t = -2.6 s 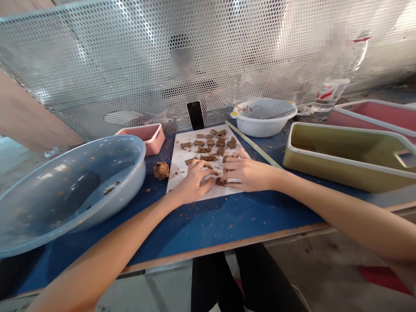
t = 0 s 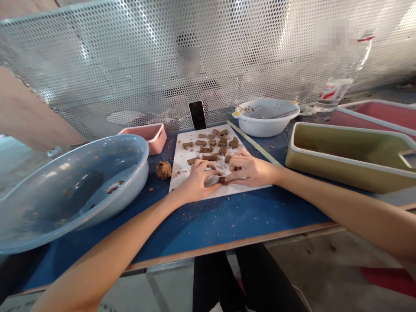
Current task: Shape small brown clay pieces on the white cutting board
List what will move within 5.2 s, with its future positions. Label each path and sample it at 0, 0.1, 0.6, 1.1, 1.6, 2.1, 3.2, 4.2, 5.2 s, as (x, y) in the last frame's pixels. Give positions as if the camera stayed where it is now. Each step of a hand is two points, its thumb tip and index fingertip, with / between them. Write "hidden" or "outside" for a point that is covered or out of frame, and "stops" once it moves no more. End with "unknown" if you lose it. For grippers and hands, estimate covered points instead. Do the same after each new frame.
short flat bamboo strip: (212, 180) (212, 180) (213, 178) (212, 172) (212, 172) (211, 171) (211, 182) (210, 181) (208, 173)
left hand: (222, 185)/(222, 178) (223, 186)/(222, 177) (225, 184)/(224, 168) (221, 185)/(221, 163) (206, 177)/(217, 162) (208, 175)/(213, 176) (222, 186)/(220, 185) (224, 186)/(219, 186) (214, 174)/(218, 167)
right hand: (229, 182)/(227, 182) (230, 181)/(228, 182) (230, 182)/(229, 182) (229, 183)/(225, 181) (228, 182)/(220, 178) (226, 188)/(227, 178) (227, 184)/(222, 185) (230, 182)/(224, 185) (227, 174)/(222, 172)

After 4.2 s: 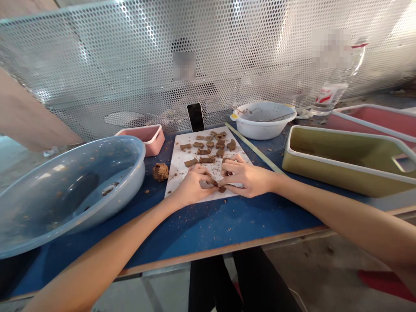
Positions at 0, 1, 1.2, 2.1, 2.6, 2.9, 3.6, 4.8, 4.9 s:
short flat bamboo strip: (207, 184) (205, 176) stops
left hand: (221, 188)/(216, 189) (211, 177)/(216, 169) (211, 175)/(213, 171) (201, 177)/(210, 180) (201, 176)/(210, 179) (201, 176)/(209, 178) (202, 176)/(210, 179) (203, 186)/(215, 193) (203, 185)/(215, 192)
right hand: (226, 185)/(221, 188) (223, 176)/(219, 174) (223, 179)/(220, 178) (223, 184)/(221, 181) (221, 180)/(215, 185) (220, 181)/(217, 185) (216, 185)/(221, 184) (224, 183)/(226, 189) (225, 184)/(227, 189)

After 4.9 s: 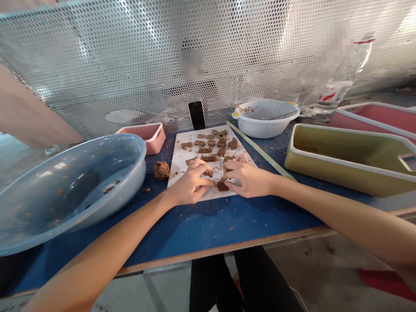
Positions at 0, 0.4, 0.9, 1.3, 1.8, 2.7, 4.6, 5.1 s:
left hand: (204, 183)/(216, 191) (203, 181)/(214, 190) (203, 181)/(214, 189) (202, 181)/(214, 188) (203, 181)/(213, 188) (203, 181)/(213, 188) (201, 173)/(210, 178) (213, 179)/(214, 178)
right hand: (227, 182)/(228, 188) (227, 182)/(227, 185) (229, 185)/(229, 188) (230, 188)/(229, 191) (231, 193)/(229, 194) (221, 187)/(225, 191) (229, 187)/(224, 188) (229, 186)/(226, 189)

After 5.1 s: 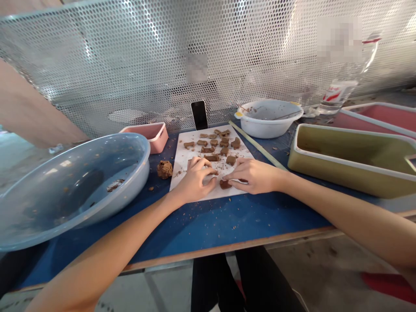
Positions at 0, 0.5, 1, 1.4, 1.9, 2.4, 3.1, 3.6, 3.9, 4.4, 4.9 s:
short flat bamboo strip: (239, 181) (238, 190) (232, 191) (231, 192) (238, 189) (245, 185) (235, 183) (234, 185) (235, 189) stops
right hand: (232, 186)/(228, 189) (230, 190)/(230, 193) (230, 192)/(238, 197) (230, 194)/(233, 198) (231, 192)/(226, 195) (234, 191)/(243, 196) (228, 188)/(227, 186) (223, 193)/(230, 186) (230, 194)/(223, 193) (230, 189)/(224, 192) (230, 193)/(222, 192)

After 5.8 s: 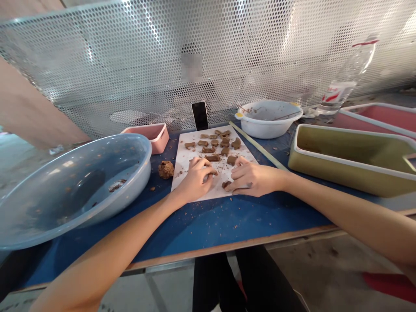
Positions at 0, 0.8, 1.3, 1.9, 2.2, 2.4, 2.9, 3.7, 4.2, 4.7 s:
short flat bamboo strip: (213, 173) (213, 173) (214, 173) (214, 174) (213, 173) (213, 173) (214, 174) (214, 173) (222, 169) (223, 168)
short flat bamboo strip: (239, 187) (241, 183) (241, 185) (241, 183) (240, 183) (240, 183) (240, 181) (237, 179) (235, 178) (234, 180)
left hand: (211, 174)/(216, 177) (211, 175)/(217, 178) (211, 174)/(217, 178) (210, 175)/(217, 177) (211, 174)/(217, 177) (211, 174)/(216, 177) (211, 175)/(216, 178) (212, 175)/(217, 178) (228, 193)/(228, 172) (228, 191)/(228, 170)
right hand: (232, 192)/(228, 193) (234, 187)/(232, 188) (235, 192)/(230, 193) (234, 189)/(229, 191) (233, 188)/(228, 191) (233, 189)/(229, 192) (234, 189)/(230, 186) (230, 183)/(222, 178) (239, 184)/(235, 189) (239, 186)/(240, 190)

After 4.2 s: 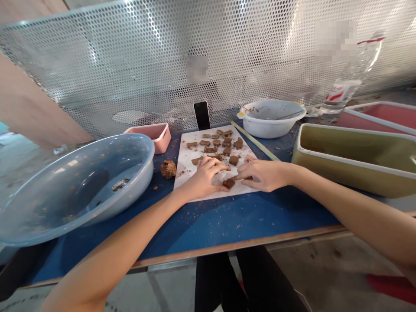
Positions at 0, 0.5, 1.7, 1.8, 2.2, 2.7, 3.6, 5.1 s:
short flat bamboo strip: (224, 169) (225, 167) hidden hidden (216, 188) (218, 188) (217, 177) (217, 171)
short flat bamboo strip: (237, 178) (236, 180) (243, 184) hidden hidden hidden (233, 183) (233, 185)
left hand: (231, 193)/(230, 172) (230, 191)/(230, 169) (209, 179)/(217, 175) (206, 183)/(210, 179) (216, 205)/(215, 186) (219, 207)/(219, 196) (226, 188)/(222, 163) (217, 181)/(224, 161)
right hand: (241, 184)/(237, 188) (241, 185)/(242, 190) (238, 183)/(233, 181) (239, 187)/(232, 182) (243, 195)/(232, 184) (243, 199)/(239, 192) (238, 188)/(229, 187) (240, 192)/(227, 189)

